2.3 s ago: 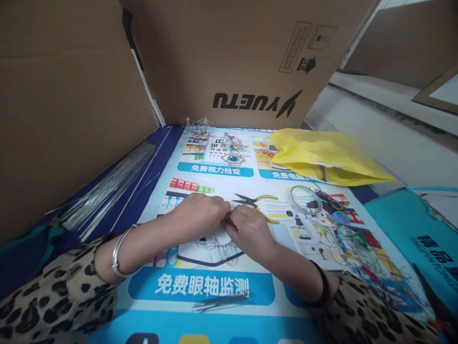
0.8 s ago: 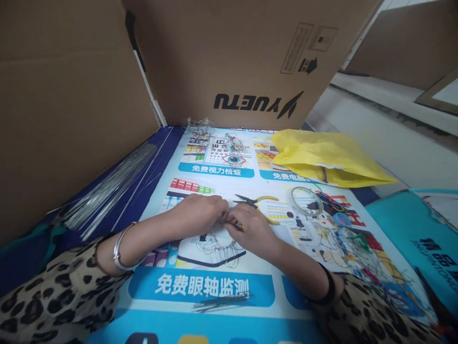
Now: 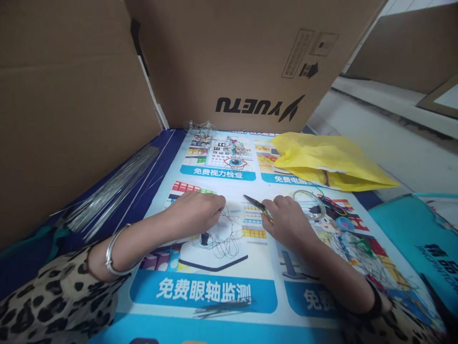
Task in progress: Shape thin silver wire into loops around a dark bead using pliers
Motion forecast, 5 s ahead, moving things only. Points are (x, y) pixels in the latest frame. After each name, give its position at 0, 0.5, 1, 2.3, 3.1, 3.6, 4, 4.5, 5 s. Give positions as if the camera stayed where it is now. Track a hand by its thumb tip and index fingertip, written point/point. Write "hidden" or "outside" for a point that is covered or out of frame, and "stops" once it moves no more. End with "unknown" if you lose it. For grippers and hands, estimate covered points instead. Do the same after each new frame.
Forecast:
yellow-handled needle-nose pliers: (263, 209) (266, 211) (266, 209) (247, 215) stops
looped silver wire ornament: (225, 233) (226, 230) (229, 224) (225, 228) (226, 228) stops
left hand: (215, 209)/(214, 214) (217, 207)/(215, 212) (216, 205)/(218, 208) (222, 201)/(225, 205) (222, 204)/(227, 208) (222, 202)/(225, 206) (221, 203)/(224, 207) (222, 205)/(225, 208) (222, 203)/(221, 205)
right hand: (264, 213)/(264, 206) (266, 215)/(269, 213) (262, 211)/(263, 208) (247, 216)/(243, 212) (247, 217)/(242, 213) (248, 216)/(245, 211) (249, 217)/(245, 213) (248, 218)/(245, 215) (249, 216)/(247, 211)

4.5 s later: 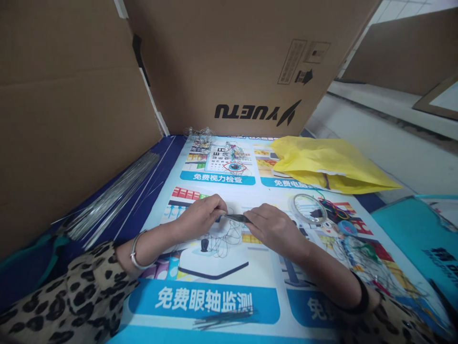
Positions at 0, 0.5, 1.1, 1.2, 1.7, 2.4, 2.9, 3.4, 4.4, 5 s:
yellow-handled needle-nose pliers: (247, 219) (248, 217) (246, 219) (246, 219) (246, 220) (248, 220) (250, 220) (247, 221) (247, 222) (255, 211)
right hand: (248, 223)/(246, 220) (249, 221)/(247, 216) (252, 222)/(247, 217) (252, 222)/(248, 218) (253, 223)/(249, 222) (249, 224)/(248, 221) (250, 223)/(247, 218) (251, 224)/(250, 223) (251, 224)/(251, 226) (253, 214)/(251, 208)

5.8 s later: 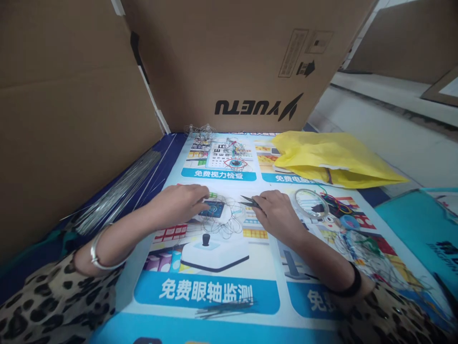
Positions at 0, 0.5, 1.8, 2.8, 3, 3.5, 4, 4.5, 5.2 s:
yellow-handled needle-nose pliers: (258, 204) (258, 204) (260, 205) (266, 204) (265, 201) (262, 203) (253, 205) (245, 206) (248, 207)
short silver wire piece: hidden hidden hidden (225, 174) (225, 180) (230, 187) (229, 188) (222, 195) (224, 196)
left hand: (208, 205)/(205, 203) (175, 203)/(175, 206) (176, 223)/(175, 228) (217, 175)/(224, 178) (221, 180)/(222, 185) (227, 177)/(223, 182) (229, 184)/(226, 186) (230, 189)/(225, 192) (231, 193)/(227, 195)
right hand: (255, 207)/(253, 201) (255, 208)/(254, 199) (256, 207)/(254, 198) (269, 213)/(263, 200) (270, 209)/(264, 198) (261, 209)/(264, 204) (252, 214)/(250, 206) (242, 215)/(241, 207) (245, 213)/(242, 207)

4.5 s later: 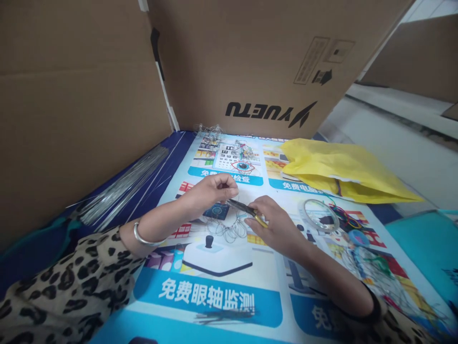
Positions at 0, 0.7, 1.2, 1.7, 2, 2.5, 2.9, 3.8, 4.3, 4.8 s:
left hand: (239, 192)/(234, 194) (240, 196)/(235, 198) (237, 194)/(233, 196) (224, 205)/(222, 210) (224, 205)/(221, 210) (226, 199)/(224, 206) (226, 198)/(224, 205) (224, 195)/(221, 202) (221, 205)/(222, 204) (218, 205)/(221, 205)
right hand: (248, 220)/(247, 212) (250, 218)/(248, 211) (252, 217)/(252, 213) (259, 215)/(253, 214) (259, 213)/(252, 211) (259, 213)/(252, 212) (256, 210)/(251, 209) (252, 210)/(249, 210) (246, 213)/(247, 210) (246, 216)/(246, 211)

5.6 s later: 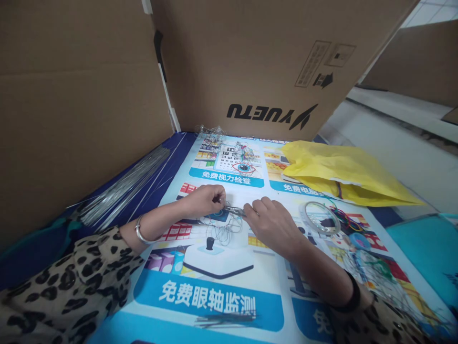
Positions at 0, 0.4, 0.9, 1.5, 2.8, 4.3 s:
left hand: (220, 206)/(222, 206) (221, 206)/(222, 206) (220, 206)/(223, 205) (219, 205)/(223, 203) (222, 205)/(224, 202) (231, 204)/(230, 208)

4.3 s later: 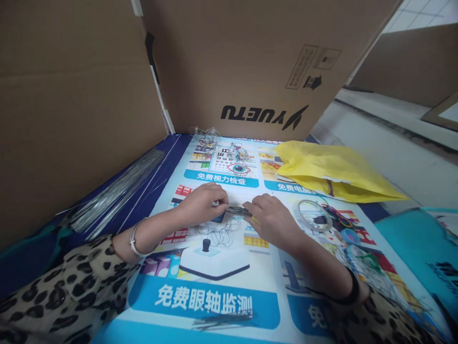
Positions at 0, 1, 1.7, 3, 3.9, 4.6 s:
yellow-handled needle-nose pliers: (248, 212) (248, 217) (247, 217) (257, 210) (265, 208) (265, 208)
looped silver wire ornament: (224, 229) (224, 237) (223, 236) (230, 222) (232, 231) (232, 231)
right hand: (247, 218)/(246, 208) (257, 217)/(252, 217) (256, 216)/(249, 213) (253, 217)/(255, 206) (238, 215)/(235, 216) (236, 214)/(236, 217)

